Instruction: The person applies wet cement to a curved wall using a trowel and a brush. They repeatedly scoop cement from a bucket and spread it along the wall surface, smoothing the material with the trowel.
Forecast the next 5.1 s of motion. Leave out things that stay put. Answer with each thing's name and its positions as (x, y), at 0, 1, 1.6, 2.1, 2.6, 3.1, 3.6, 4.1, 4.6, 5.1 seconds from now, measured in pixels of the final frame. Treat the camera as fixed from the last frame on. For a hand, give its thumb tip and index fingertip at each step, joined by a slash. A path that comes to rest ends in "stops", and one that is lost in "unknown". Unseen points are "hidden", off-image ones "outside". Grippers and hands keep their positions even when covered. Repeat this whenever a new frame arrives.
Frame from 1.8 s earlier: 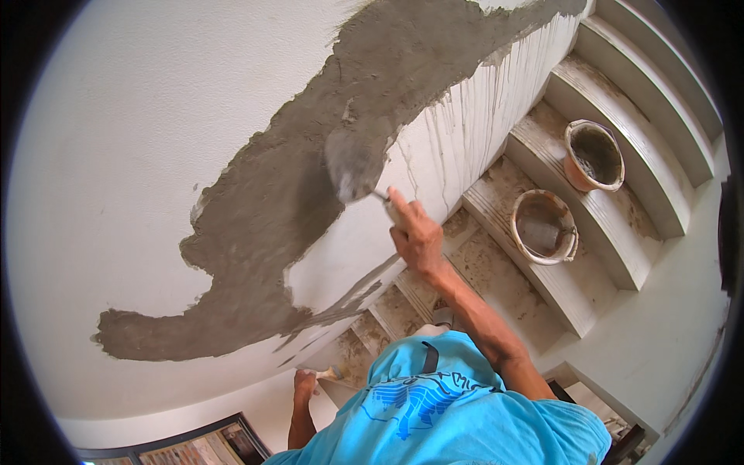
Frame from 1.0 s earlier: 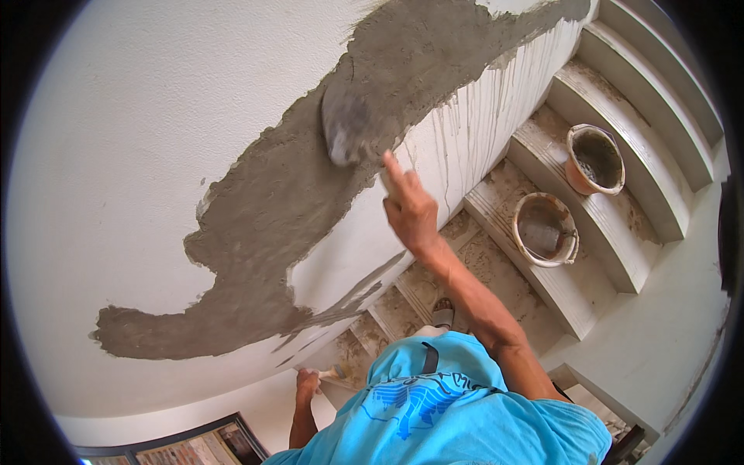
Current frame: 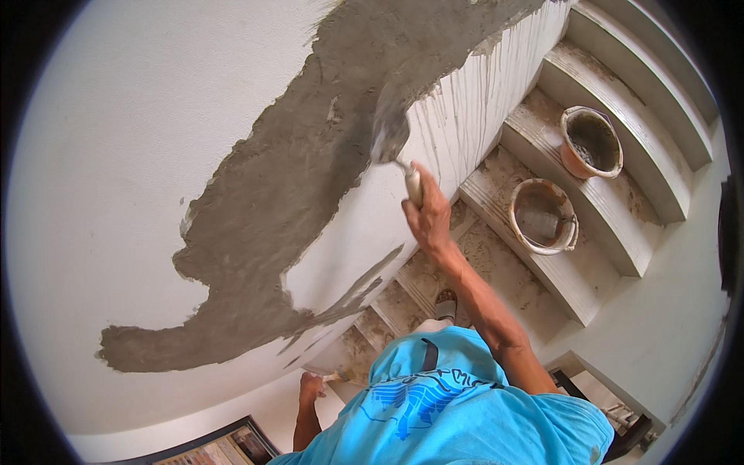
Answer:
metal trowel with pale handle: (393, 149) (354, 185) (369, 140) (355, 137) (336, 192) (435, 100) (385, 141) (384, 158) (416, 123) (419, 126)
wooden-handled paintbrush: (332, 377) (336, 363) (336, 368) (336, 368) (337, 365) (335, 364) (334, 366) (337, 364) stops
right hand: (410, 201)/(413, 164) (398, 226)/(392, 191) (408, 195)/(406, 156) (408, 185)/(400, 148) (401, 216)/(387, 187) (447, 147)/(455, 136) (424, 179)/(429, 168) (422, 192)/(427, 183) (440, 170)/(445, 159) (444, 173)/(448, 163)

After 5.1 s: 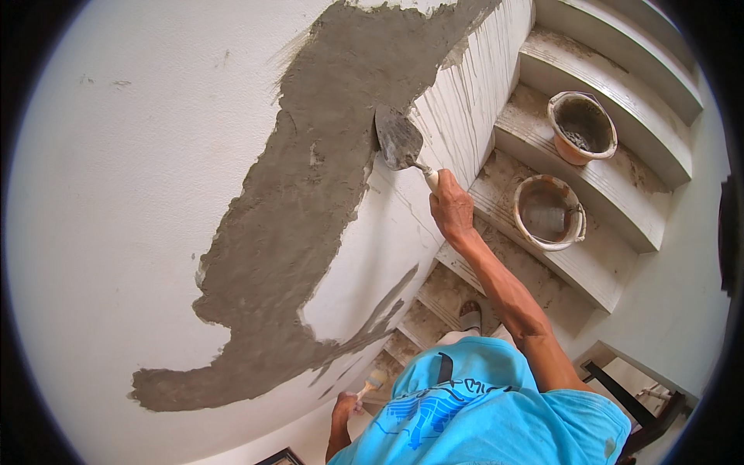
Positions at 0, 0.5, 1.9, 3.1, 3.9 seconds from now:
metal trowel with pale handle: (406, 150) (404, 150) (386, 141) (378, 162) (389, 165)
right hand: (438, 191)/(440, 181) (436, 187)/(438, 177) (426, 181)/(428, 173) (414, 201)/(417, 192) (417, 206)/(421, 195)

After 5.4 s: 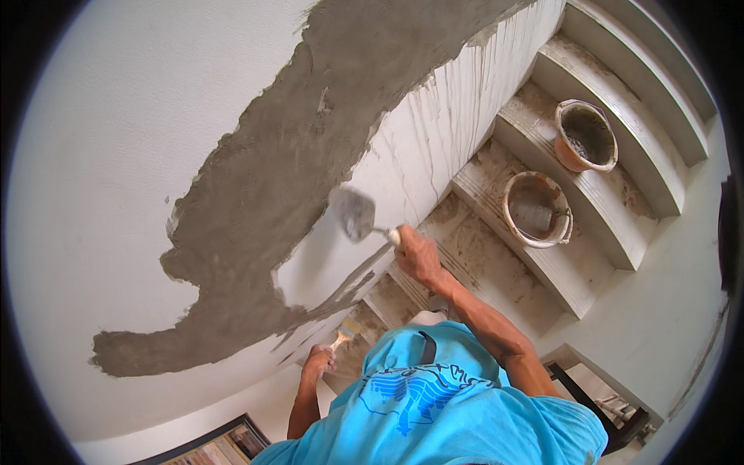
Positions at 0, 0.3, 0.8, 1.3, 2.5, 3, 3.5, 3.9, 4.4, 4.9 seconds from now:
metal trowel with pale handle: (363, 221) (370, 177) (355, 197) (475, 244) (536, 321) (544, 303) (441, 248) (409, 189) (326, 198) (325, 195)
wooden-handled paintbrush: (342, 337) (343, 339) (342, 334) (383, 282) (529, 225) (514, 215) (330, 106) (236, 176) (291, 356) (305, 376)
left hand: (331, 350)/(334, 350) (332, 353)/(336, 354) (334, 349)/(337, 352) (368, 294)/(369, 299) (527, 220)/(523, 219) (493, 217)/(495, 219) (276, 142)/(276, 129) (189, 246)/(191, 220) (274, 356)/(274, 357) (290, 376)/(291, 378)
right hand: (401, 243)/(402, 235) (400, 214)/(403, 206) (394, 227)/(396, 219) (477, 288)/(485, 273) (521, 352)/(527, 342) (529, 332)/(533, 320) (455, 291)/(455, 271) (425, 243)/(428, 215) (363, 239)/(363, 209) (366, 237)/(363, 210)

